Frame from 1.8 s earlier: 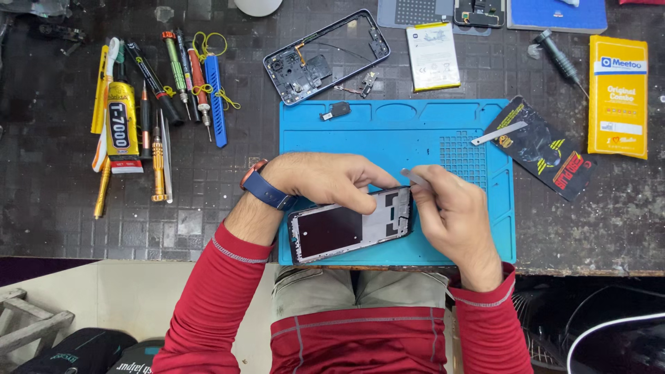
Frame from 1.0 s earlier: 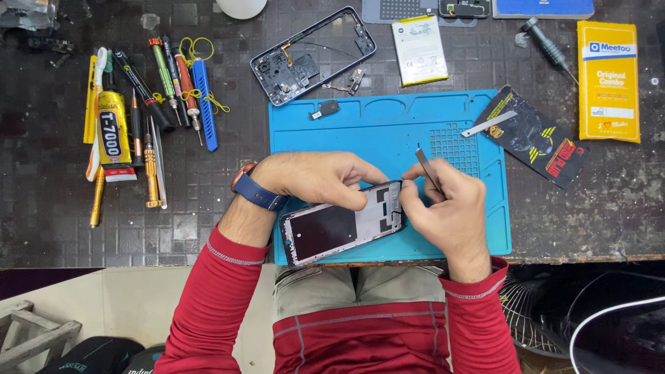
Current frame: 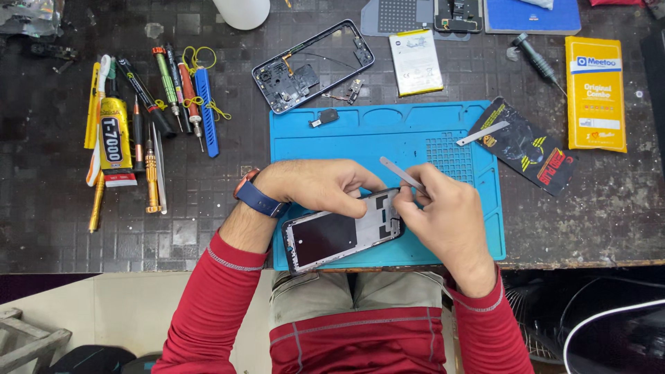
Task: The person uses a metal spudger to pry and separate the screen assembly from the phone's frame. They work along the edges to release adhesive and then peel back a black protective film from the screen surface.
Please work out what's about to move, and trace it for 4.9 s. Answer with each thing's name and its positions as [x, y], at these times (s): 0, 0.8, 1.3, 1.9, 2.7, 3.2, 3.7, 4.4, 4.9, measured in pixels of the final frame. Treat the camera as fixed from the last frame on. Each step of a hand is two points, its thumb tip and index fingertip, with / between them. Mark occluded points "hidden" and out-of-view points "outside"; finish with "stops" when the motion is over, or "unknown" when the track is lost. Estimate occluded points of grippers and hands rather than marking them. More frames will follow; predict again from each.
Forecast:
black and silver phone frame: [343, 231] [344, 227] [343, 227] [346, 224] [392, 194] [473, 176] [472, 179] [428, 193] [426, 196]
metal tweezers: [409, 180] [431, 194] [455, 200] [489, 192] [476, 193] [548, 223] [534, 239] [468, 278] [463, 284]
left hand: [358, 213]/[390, 204] [359, 210]/[391, 201] [361, 211]/[388, 205] [380, 199]/[387, 197] [386, 149]/[403, 155] [374, 131]/[385, 137] [375, 136]/[382, 132] [372, 138]/[373, 135] [371, 140]/[371, 137]
right hand: [402, 188]/[409, 181] [438, 214]/[436, 214] [456, 219]/[456, 220] [458, 168]/[476, 202] [459, 188]/[451, 191] [535, 204]/[516, 214] [526, 217]/[517, 225] [453, 243]/[471, 227] [447, 245]/[467, 235]

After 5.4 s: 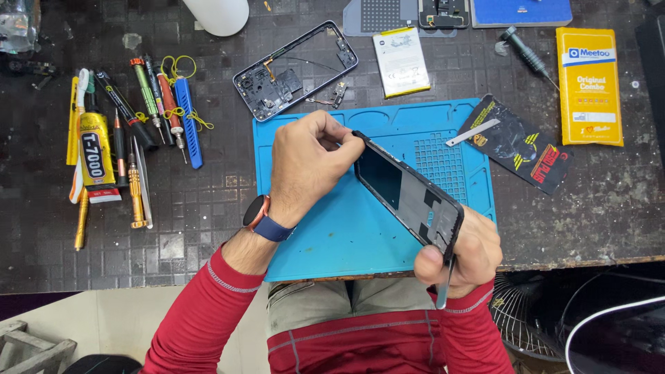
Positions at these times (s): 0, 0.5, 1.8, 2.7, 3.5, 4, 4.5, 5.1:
black and silver phone frame: [406, 194] [409, 189] [429, 160] [338, 169] [328, 219] stops
metal tweezers: [446, 278] [454, 270] [508, 202] [496, 200] [456, 175] [427, 170] stops
left hand: [354, 139]/[346, 140] [351, 135]/[341, 139] [329, 109]/[330, 120] [325, 105]/[326, 94] [355, 170]/[353, 162] [362, 180]/[362, 168] stops
right hand: [426, 242]/[440, 224] [428, 240]/[444, 224] [493, 181]/[479, 193] [491, 199]/[469, 206] [439, 175]/[435, 169] [415, 170]/[413, 166] stops

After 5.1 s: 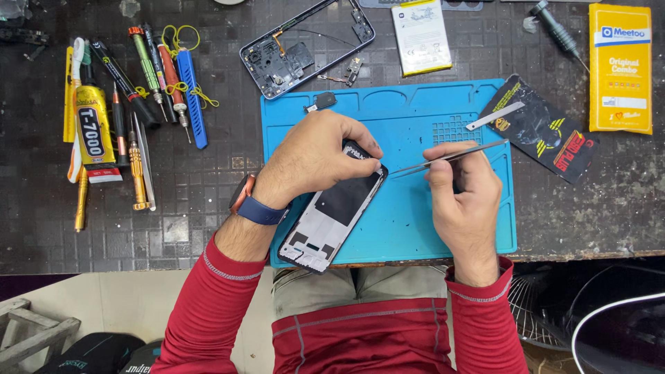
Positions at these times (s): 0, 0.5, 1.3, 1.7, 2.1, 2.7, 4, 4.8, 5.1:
black and silver phone frame: [334, 209] [343, 206] [345, 188] stops
metal tweezers: [449, 158] [457, 159] [477, 185] [464, 187] [474, 186] [471, 187] [455, 198] [453, 202] [444, 201]
left hand: [376, 167]/[376, 156] [366, 185]/[384, 136] [377, 173]/[406, 140] [376, 177]/[406, 142] stops
right hand: [435, 157]/[432, 154] [443, 159]/[438, 160] [461, 181]/[456, 178] [449, 181]/[443, 182] [463, 181]/[454, 183] [461, 182]/[452, 183] [437, 195]/[436, 191] [432, 198]/[432, 196] [426, 202]/[425, 197]

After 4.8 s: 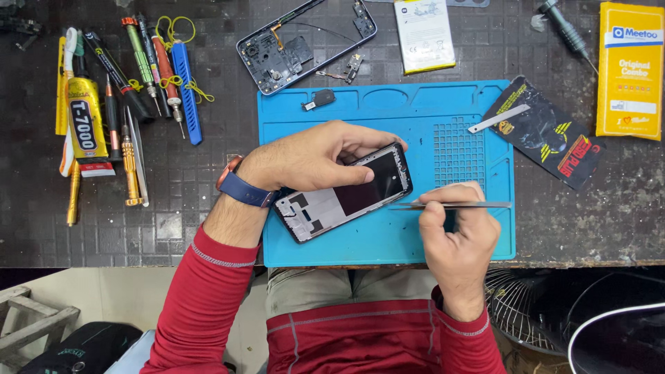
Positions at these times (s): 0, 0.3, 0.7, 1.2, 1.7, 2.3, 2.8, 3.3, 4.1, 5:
metal tweezers: [451, 206] [442, 204] [458, 209] [428, 216] [423, 220] [424, 217] [410, 222] [422, 226] [399, 231] [402, 227]
left hand: [371, 179]/[404, 146] [371, 180]/[403, 145] [369, 181]/[402, 146] [369, 181]/[403, 146] [368, 183]/[402, 147] [372, 176]/[398, 138] [376, 177]/[400, 133] stops
right hand: [430, 201]/[430, 198] [423, 204]/[423, 199] [438, 201]/[437, 197] [406, 216]/[407, 211] [403, 220]/[402, 212] [402, 214]/[405, 209] [391, 224]/[392, 216] [404, 216]/[401, 213] [377, 226]/[379, 222] [386, 224]/[387, 219]

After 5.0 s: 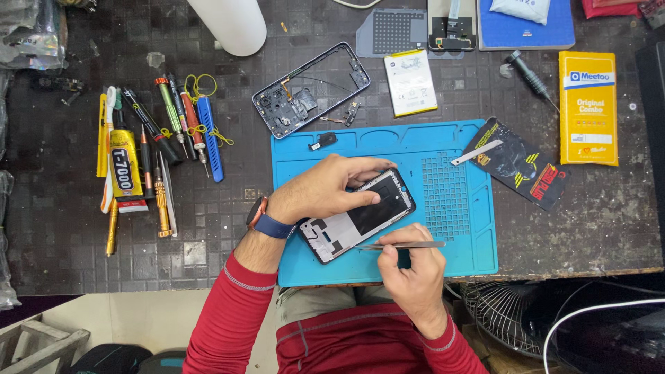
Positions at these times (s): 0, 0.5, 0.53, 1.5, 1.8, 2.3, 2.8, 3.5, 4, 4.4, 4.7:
black and silver phone frame: [356, 216] [356, 218] [356, 218] [357, 224] [356, 223] [356, 225] [352, 237] [349, 244] stops
metal tweezers: [401, 246] [382, 252] [382, 252] [463, 234] [465, 230] [466, 236] [463, 237] [450, 220] [438, 221] stops
left hand: [376, 202]/[393, 164] [376, 204]/[394, 165] [376, 204]/[394, 166] [375, 208]/[403, 172] [376, 206]/[400, 171] [376, 208]/[397, 174] [377, 200]/[374, 185] [377, 206]/[371, 190] stops
right hand: [387, 244]/[388, 240] [370, 255]/[371, 251] [373, 254]/[373, 250] [448, 223]/[448, 216] [437, 221]/[449, 215] [436, 228]/[446, 222] [434, 223]/[451, 220] [420, 206]/[439, 204] [411, 209]/[428, 205] [408, 209]/[426, 207] [406, 208]/[423, 206]

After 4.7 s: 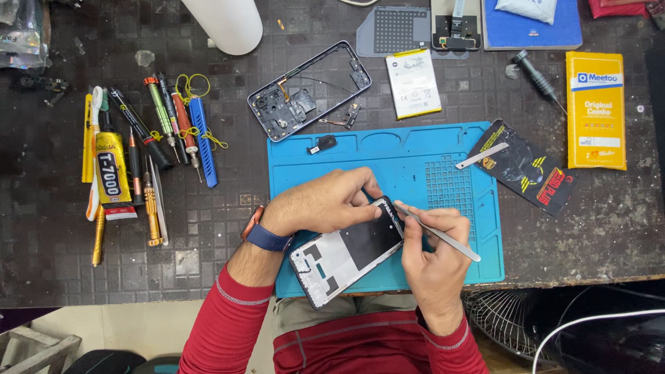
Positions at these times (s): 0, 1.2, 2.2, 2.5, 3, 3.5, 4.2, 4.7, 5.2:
metal tweezers: [437, 233] [434, 230] [436, 229] [437, 222] [471, 213] [406, 186] [398, 182] [404, 180] [432, 177]
right hand: [410, 217]/[427, 215] [407, 213]/[423, 213] [409, 214]/[425, 214] [411, 210]/[424, 210] [444, 208]/[442, 201] [392, 207]/[399, 204] [390, 201]/[399, 204] [394, 201]/[401, 203] [417, 187]/[410, 196]

